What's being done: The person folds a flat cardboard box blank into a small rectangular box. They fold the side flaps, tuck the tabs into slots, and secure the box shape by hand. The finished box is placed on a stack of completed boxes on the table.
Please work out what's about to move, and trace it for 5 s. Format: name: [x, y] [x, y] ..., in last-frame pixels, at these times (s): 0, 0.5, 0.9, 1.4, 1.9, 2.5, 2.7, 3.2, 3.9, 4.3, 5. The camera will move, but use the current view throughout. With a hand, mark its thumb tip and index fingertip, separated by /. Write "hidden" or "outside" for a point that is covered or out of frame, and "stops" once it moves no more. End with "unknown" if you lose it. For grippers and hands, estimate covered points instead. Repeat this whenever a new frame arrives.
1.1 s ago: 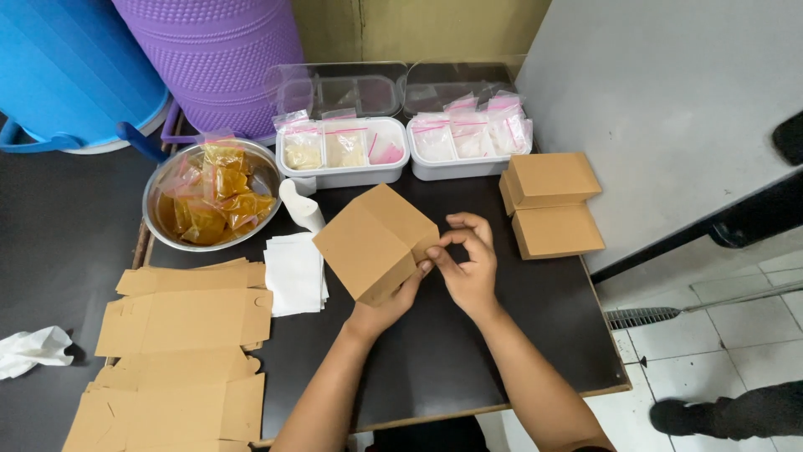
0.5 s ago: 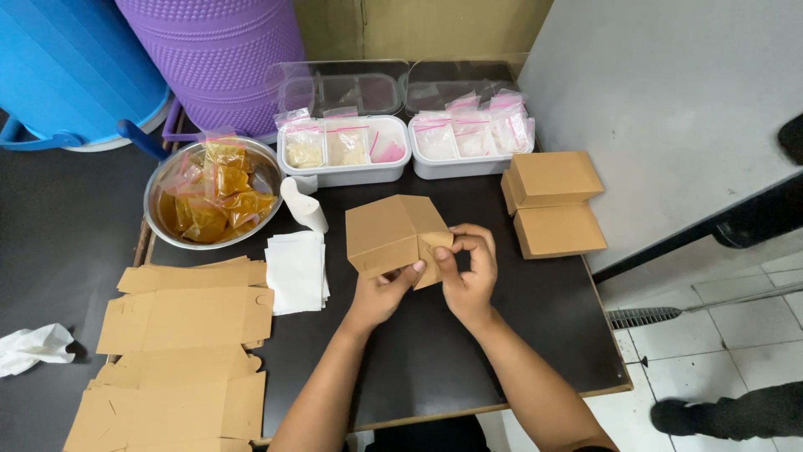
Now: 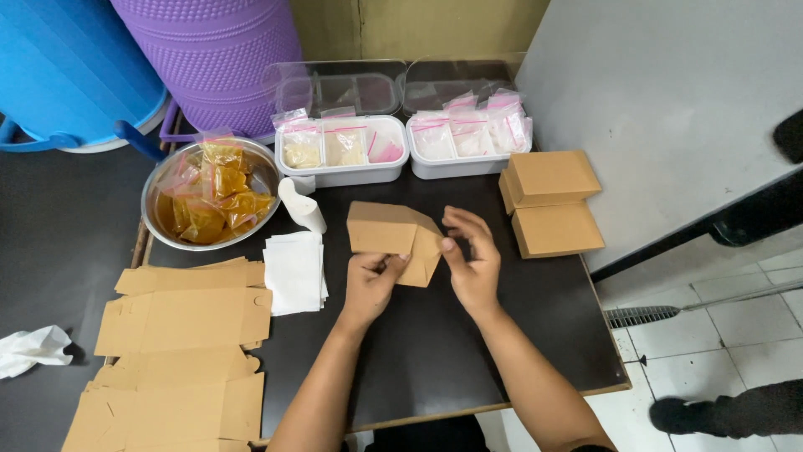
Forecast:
brown cardboard box: [395, 239] [392, 237] [392, 220] [390, 228] [390, 231] [394, 232] [397, 232] [394, 250] [389, 247] [391, 247] [376, 235]
left hand: [406, 252]/[410, 259] [398, 251]/[405, 263] [417, 261]/[406, 278] [432, 259]/[430, 256] [423, 256]/[422, 249] [429, 261]/[427, 260] [431, 263]/[429, 270] [434, 267]/[434, 277] [429, 273]/[430, 274] [435, 266]/[435, 266] [408, 263]/[411, 263]
right hand: [441, 236]/[445, 222] [420, 249]/[431, 232] [419, 251]/[430, 241] [420, 252]/[426, 246] [424, 252]/[427, 242] [424, 253]/[424, 241] [426, 254]/[424, 241] [424, 256]/[418, 248] [426, 260]/[419, 242] [432, 259]/[420, 242] [454, 248]/[457, 206]

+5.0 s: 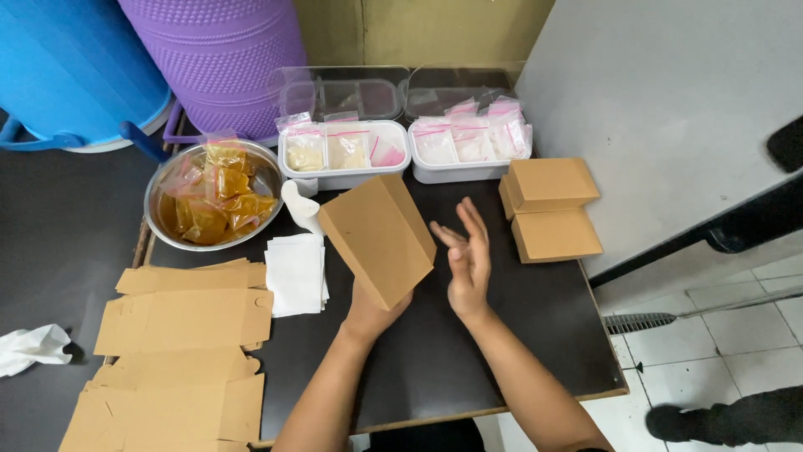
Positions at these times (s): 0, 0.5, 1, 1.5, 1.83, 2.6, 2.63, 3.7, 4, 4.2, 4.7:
brown cardboard box: [378, 239] [384, 230] [425, 202] [421, 203] [417, 200] [409, 203] [408, 203] [395, 213] [411, 234] [416, 234] [410, 255]
left hand: [409, 267]/[412, 267] [400, 268]/[408, 262] [426, 265]/[342, 208] [406, 254]/[378, 211] [403, 250]/[371, 205] [397, 247]/[349, 204] [398, 246]/[346, 204] [416, 260]/[357, 211] [420, 275]/[362, 211] [424, 280]/[393, 224] [409, 261]/[414, 256]
right hand: [454, 252]/[457, 211] [389, 291]/[418, 233] [486, 215]/[476, 197] [476, 216]/[469, 199] [457, 232]/[469, 210] [434, 252]/[446, 230] [434, 252]/[446, 229] [408, 271]/[440, 216] [429, 253]/[436, 219] [427, 253]/[443, 220] [423, 264]/[437, 229]

